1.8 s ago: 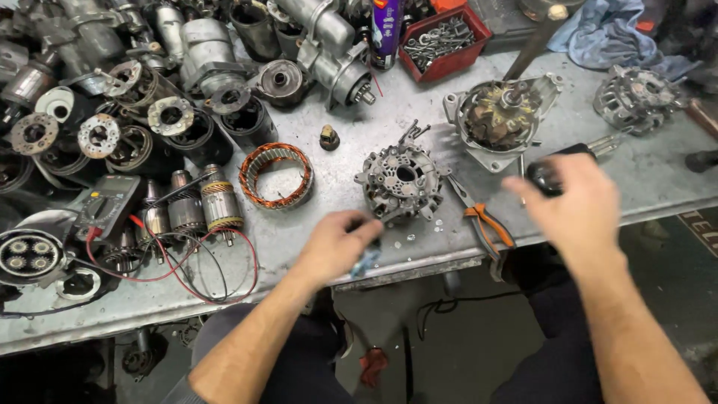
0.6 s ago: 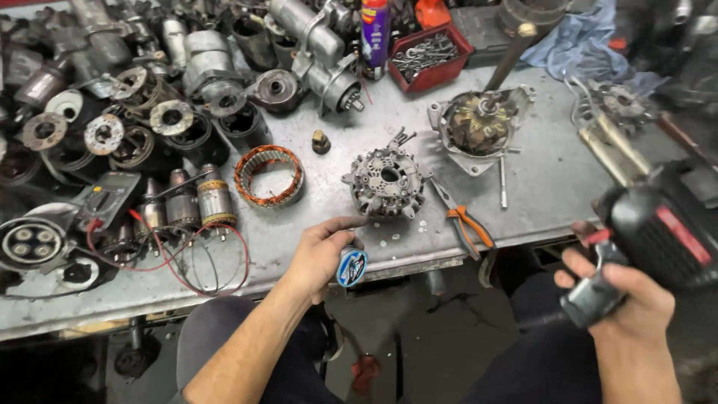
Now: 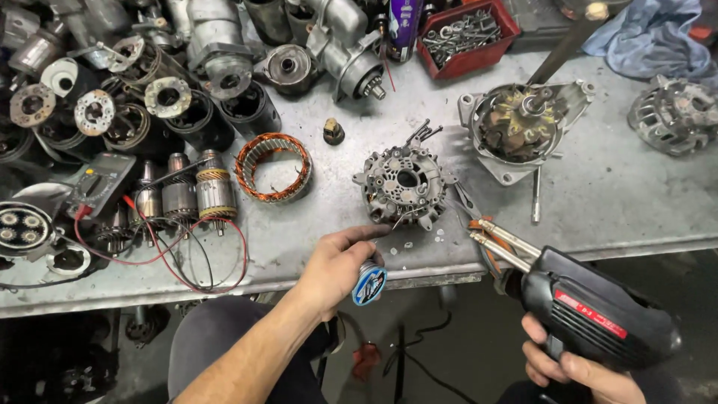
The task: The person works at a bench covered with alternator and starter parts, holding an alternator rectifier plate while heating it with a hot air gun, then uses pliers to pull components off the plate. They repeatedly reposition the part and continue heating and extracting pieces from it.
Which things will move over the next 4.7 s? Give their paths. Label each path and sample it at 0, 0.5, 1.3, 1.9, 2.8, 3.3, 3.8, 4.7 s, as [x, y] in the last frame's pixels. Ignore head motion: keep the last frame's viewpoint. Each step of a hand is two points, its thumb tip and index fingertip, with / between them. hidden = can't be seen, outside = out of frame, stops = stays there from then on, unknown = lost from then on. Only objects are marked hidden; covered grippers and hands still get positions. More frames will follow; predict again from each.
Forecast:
black soldering gun with red label: [589, 312] [563, 307] [564, 306] [561, 303] stops
blue spool of solder wire: [368, 284] [364, 275] [366, 275] [365, 274] [372, 268] stops
right hand: [569, 365]/[549, 297] [550, 361]/[529, 296] [548, 360]/[529, 293] [546, 358]/[527, 291] [546, 356]/[524, 286] [546, 355]/[528, 287] [545, 356]/[532, 279] [550, 351]/[532, 285]

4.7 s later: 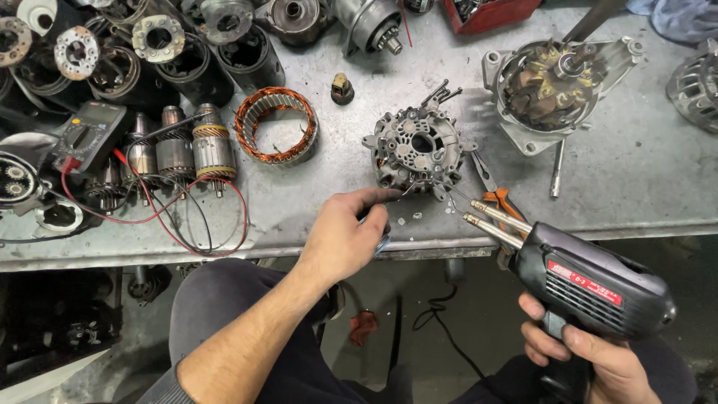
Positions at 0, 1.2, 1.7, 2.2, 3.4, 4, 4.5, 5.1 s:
right hand: [568, 337]/[552, 266] [573, 333]/[548, 270] [575, 332]/[553, 267] [576, 328]/[546, 267] [578, 339]/[563, 257] [577, 332]/[548, 267] [582, 332]/[552, 269] [582, 328]/[554, 264]

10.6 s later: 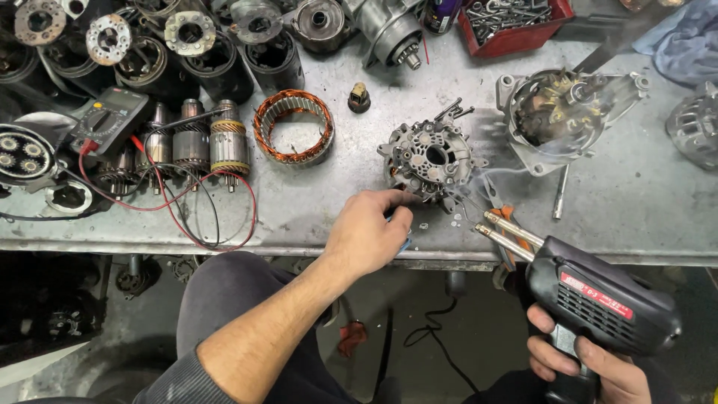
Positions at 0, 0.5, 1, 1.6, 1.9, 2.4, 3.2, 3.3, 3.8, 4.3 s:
black soldering gun with red label: [596, 294] [593, 295] [599, 296] [591, 294] [591, 294] [609, 303] [596, 298] stops
right hand: [584, 346]/[559, 285] [578, 345]/[555, 285] [582, 345]/[560, 284] [576, 343]/[546, 286] [576, 345]/[550, 284] [587, 357]/[552, 302] [575, 351]/[552, 278] [571, 351]/[553, 274] [574, 352]/[557, 280] [571, 350]/[548, 287]

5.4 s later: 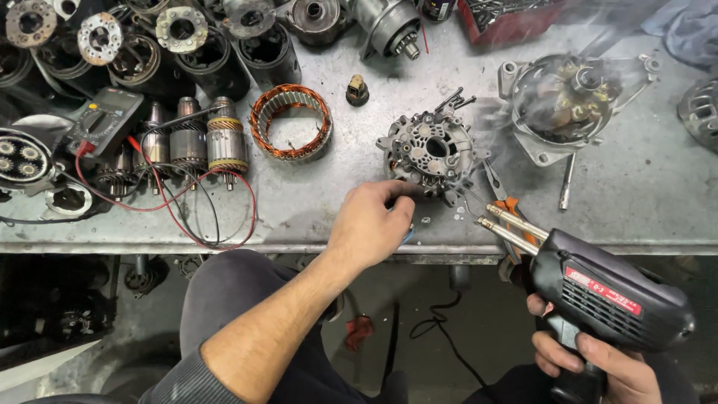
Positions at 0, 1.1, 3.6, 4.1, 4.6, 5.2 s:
black soldering gun with red label: [604, 290] [609, 291] hidden [590, 302] [594, 299] [597, 298]
blue spool of solder wire: [407, 235] [400, 239] [399, 189] [401, 187] [405, 188] [407, 190]
left hand: [406, 201]/[416, 190] [403, 197]/[413, 186] [417, 184]/[422, 159] stops
right hand: [580, 340]/[552, 284] [589, 347]/[569, 269] unknown

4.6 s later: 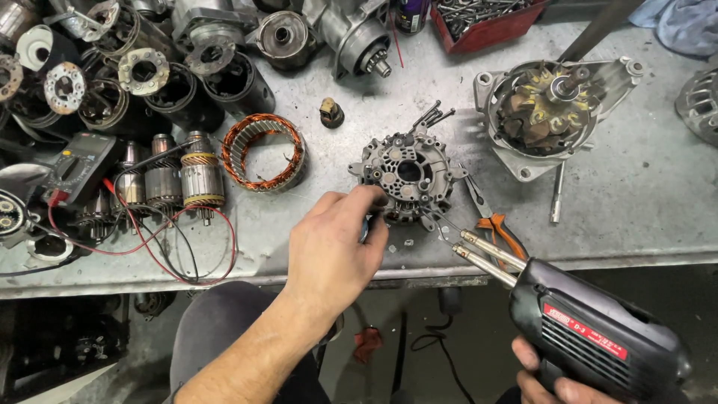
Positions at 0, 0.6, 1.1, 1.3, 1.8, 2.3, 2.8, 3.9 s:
right hand: [552, 385]/[549, 307] [556, 396]/[533, 336] [552, 395]/[539, 304] [554, 387]/[542, 314] [558, 388]/[542, 302] stops

